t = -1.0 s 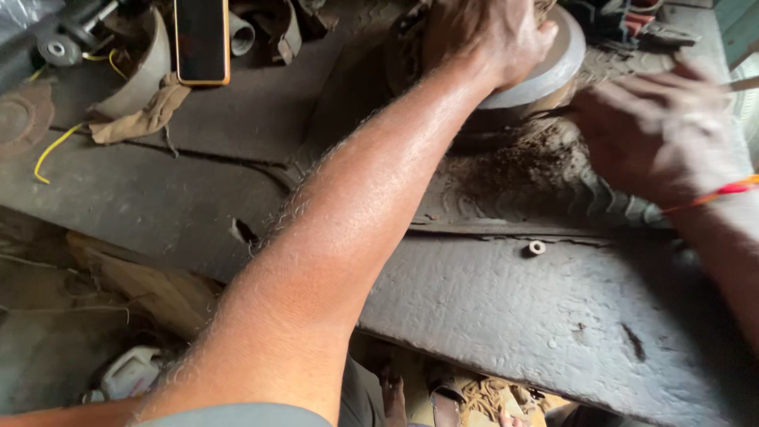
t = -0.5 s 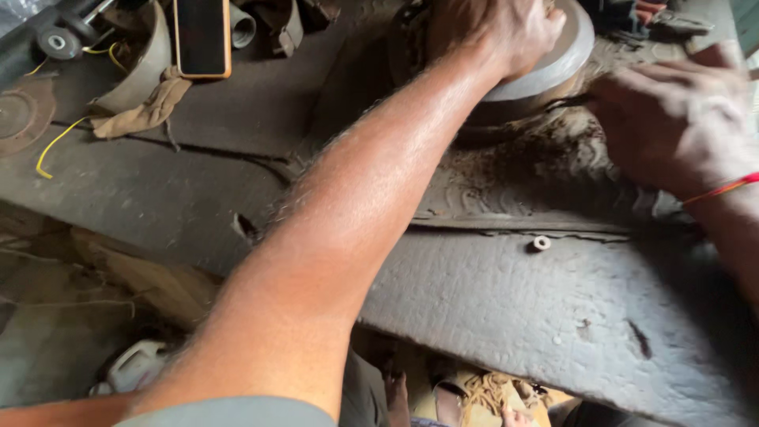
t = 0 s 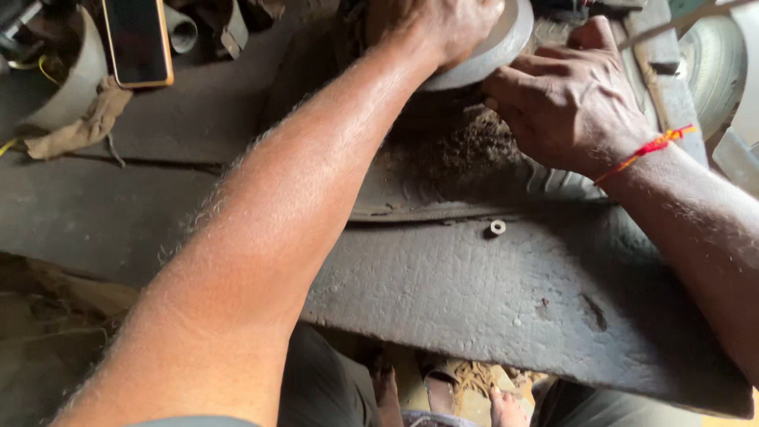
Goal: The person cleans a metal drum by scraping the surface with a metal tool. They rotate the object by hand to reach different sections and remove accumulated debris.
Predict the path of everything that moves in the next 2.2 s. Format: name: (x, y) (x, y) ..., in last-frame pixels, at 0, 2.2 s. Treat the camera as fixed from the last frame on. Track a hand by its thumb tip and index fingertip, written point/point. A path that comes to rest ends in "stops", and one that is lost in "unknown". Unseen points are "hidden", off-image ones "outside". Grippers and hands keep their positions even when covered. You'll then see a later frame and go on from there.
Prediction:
long thin metal scraper: (623, 45) (633, 71)
left hand: (495, 7)/(479, 14) (502, 14)/outside
right hand: (512, 93)/(519, 94) (498, 103)/(509, 106)

